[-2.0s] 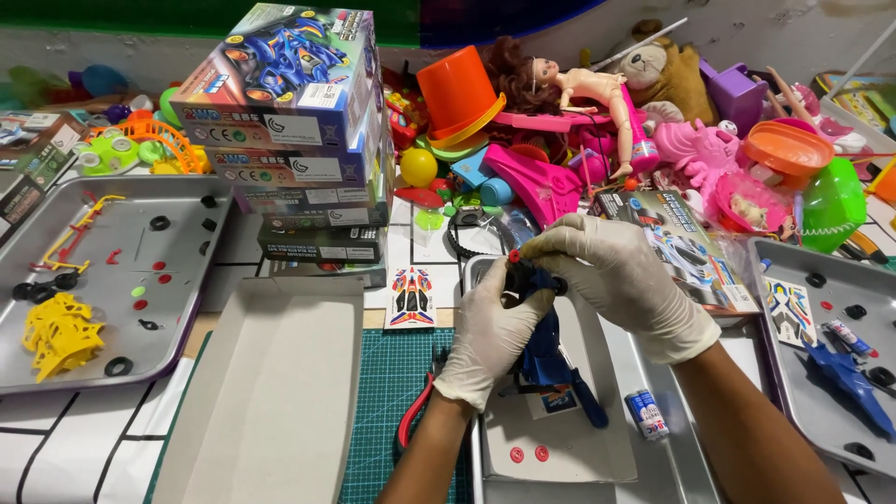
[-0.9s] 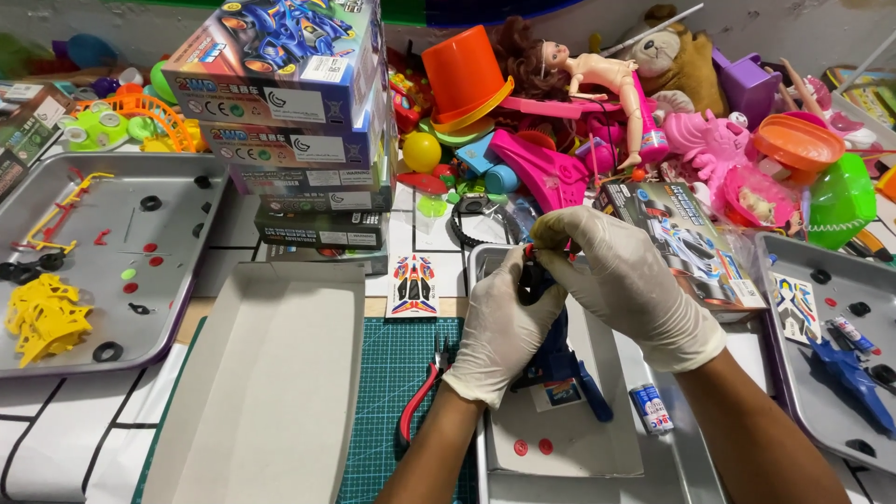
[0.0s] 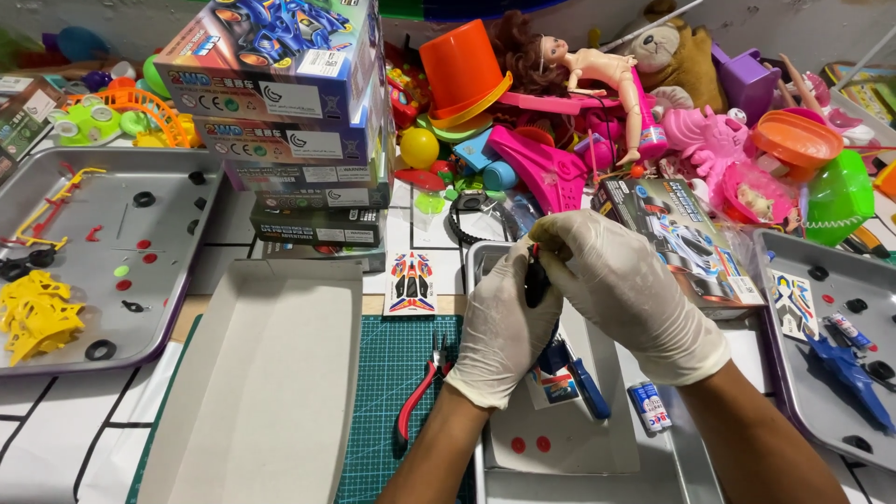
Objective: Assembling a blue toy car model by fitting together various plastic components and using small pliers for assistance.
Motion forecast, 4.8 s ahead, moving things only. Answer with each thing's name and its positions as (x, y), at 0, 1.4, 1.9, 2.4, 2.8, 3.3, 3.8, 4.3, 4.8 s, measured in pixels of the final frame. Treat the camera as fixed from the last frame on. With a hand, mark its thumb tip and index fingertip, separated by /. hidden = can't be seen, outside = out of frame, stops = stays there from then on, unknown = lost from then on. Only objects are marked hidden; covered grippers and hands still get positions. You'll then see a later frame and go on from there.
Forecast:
left hand: (555, 261)/(546, 248) (551, 265)/(533, 226) (549, 268)/(532, 224) (552, 264)/(530, 220) (552, 270)/(531, 224) (552, 266)/(533, 229) (551, 268)/(529, 225) (554, 266)/(533, 232) (549, 259)/(528, 243)

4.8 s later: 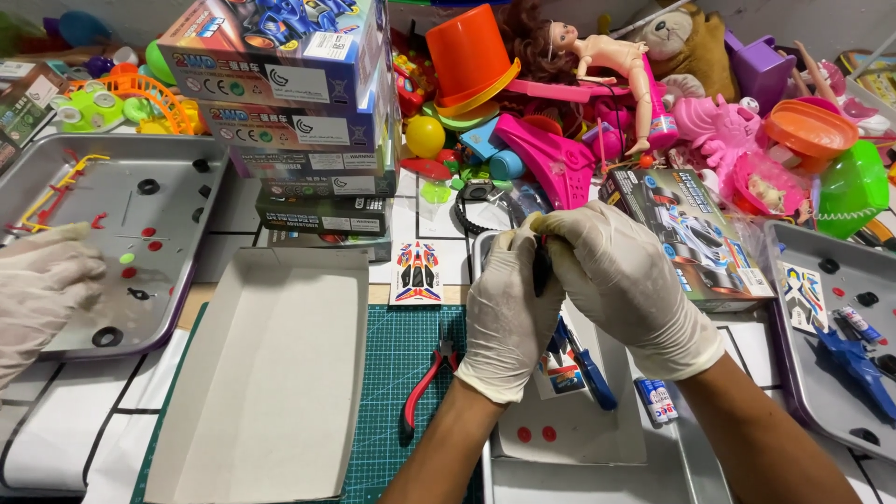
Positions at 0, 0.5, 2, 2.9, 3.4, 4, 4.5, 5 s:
left hand: (557, 249)/(536, 233) (562, 258)/(536, 231) (564, 258)/(540, 210) stops

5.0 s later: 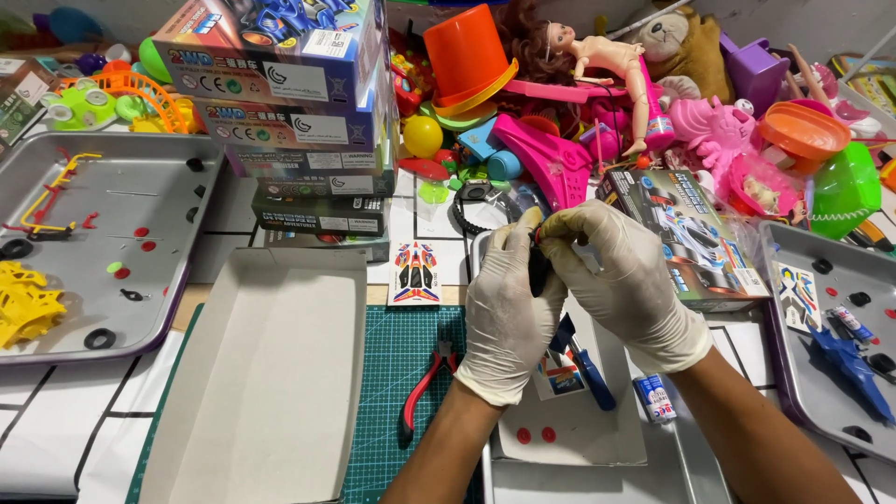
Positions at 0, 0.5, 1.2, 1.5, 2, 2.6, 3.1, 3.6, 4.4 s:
blue toy car model: (538, 276) (538, 276) (541, 276) (536, 272) (538, 272) (537, 273) (541, 267) (558, 266) (512, 257)
left hand: (559, 262)/(536, 208) (558, 261)/(535, 209) (557, 262)/(537, 211) (555, 258)/(532, 208) (556, 261)/(534, 209) (556, 261)/(535, 209) (563, 259)/(537, 204) (569, 249)/(538, 201) (509, 217)/(477, 200)
right hand: (549, 233)/(545, 228) (548, 233)/(550, 230) (547, 232)/(551, 231) (538, 234)/(540, 230) (541, 232)/(545, 226) (547, 231)/(548, 221) (563, 220)/(558, 206) (575, 228)/(590, 197) (556, 243)/(560, 211)

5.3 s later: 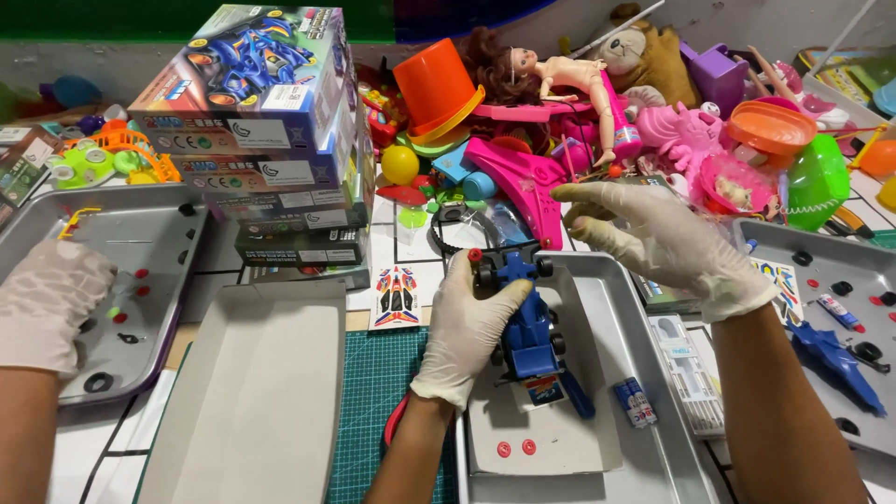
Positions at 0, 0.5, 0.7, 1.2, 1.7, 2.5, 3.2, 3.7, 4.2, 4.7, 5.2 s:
blue toy car model: (525, 316) (531, 323) (533, 313) (495, 280) (455, 270) (457, 273) (457, 274) (477, 285) (494, 297) stops
left hand: (536, 283)/(502, 257) (555, 294)/(522, 255) (555, 291)/(518, 243) (517, 266)/(490, 232) (475, 239)/(432, 221) (475, 243)/(430, 213) (470, 244)/(423, 211) (490, 258)/(462, 230) (528, 277)/(496, 227) (521, 273)/(488, 225) (521, 274)/(492, 231)
right hand: (567, 235)/(552, 195) (521, 279)/(513, 259) (531, 271)/(529, 253) (528, 227)/(519, 212) (508, 311)/(496, 299) (512, 289)/(492, 269) (499, 314)/(491, 310) (523, 249)/(522, 240) (525, 249)/(518, 238) stops

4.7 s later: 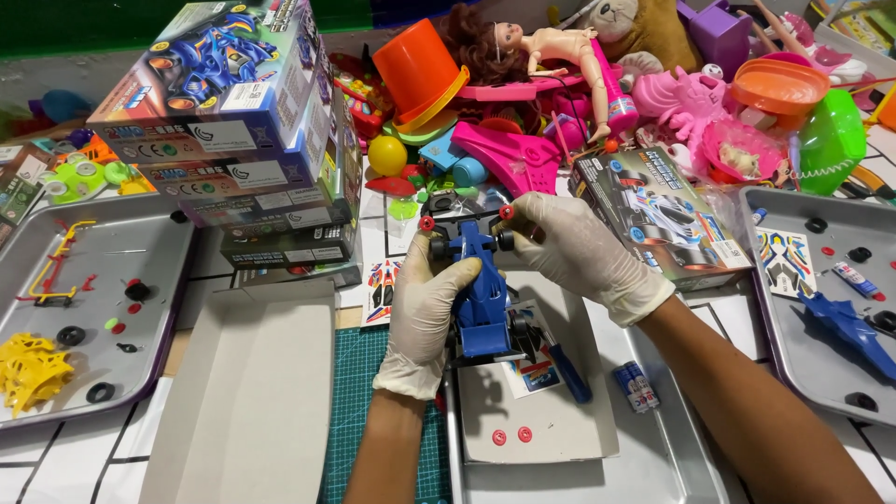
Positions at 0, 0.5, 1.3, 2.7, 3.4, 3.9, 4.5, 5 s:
blue toy car model: (480, 290) (480, 289) (492, 297) (505, 305) (497, 288) (498, 286) (492, 281) (490, 278)
left hand: (502, 263)/(469, 215) (503, 265)/(473, 221) (502, 272)/(476, 231) (514, 263)/(493, 238) (511, 266)/(485, 217) (514, 271)/(487, 214) (511, 266)/(483, 211) (511, 269)/(479, 215)
right hand: (511, 238)/(506, 224) (509, 235)/(504, 223) (532, 189)/(533, 179) (491, 233)/(490, 230) (492, 235)/(494, 235) stops

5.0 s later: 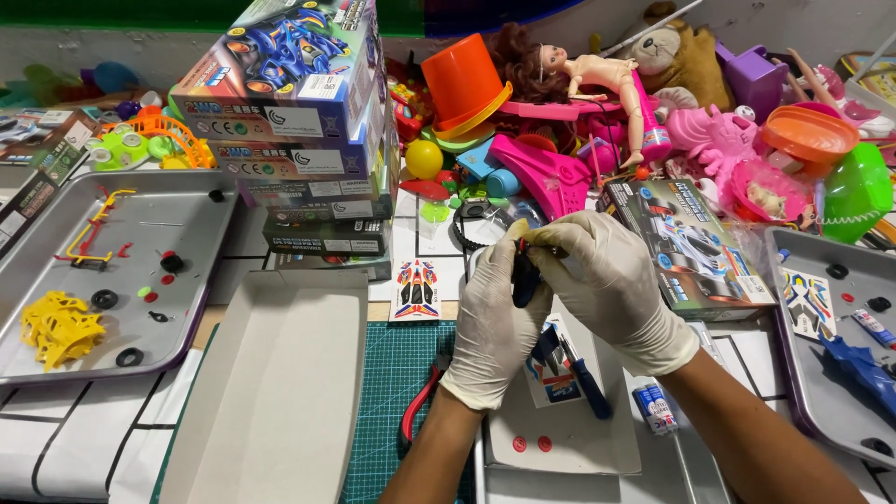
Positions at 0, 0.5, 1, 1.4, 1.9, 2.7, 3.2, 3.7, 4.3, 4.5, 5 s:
blue toy car model: (526, 283) (532, 286) (528, 283) (458, 257) (456, 255) (489, 267) (489, 267) (494, 263) (469, 254) (477, 257) (499, 269)
small red plastic roller: (545, 444) (545, 444) (545, 444) (545, 444) (547, 394) (551, 314) (554, 311) (561, 305) (535, 281) (540, 288) (557, 324)
left hand: (547, 277)/(523, 221) (545, 278)/(529, 222) (538, 261)/(497, 202) (452, 220)/(427, 209) (431, 225)/(442, 219) (488, 240)/(480, 241) (486, 240)/(473, 236) (498, 239)/(488, 227) (453, 230)/(452, 219) (466, 233)/(436, 244) (492, 241)/(521, 253)
right hand: (538, 242)/(541, 239) (541, 249)/(545, 243) (544, 233)/(549, 220) (542, 328)/(549, 319) (553, 446)/(554, 446) (549, 317)/(546, 297) (553, 312)/(550, 294) (557, 306)/(556, 282) (571, 429)/(566, 418) (570, 436)/(564, 425) (599, 307)/(597, 290)

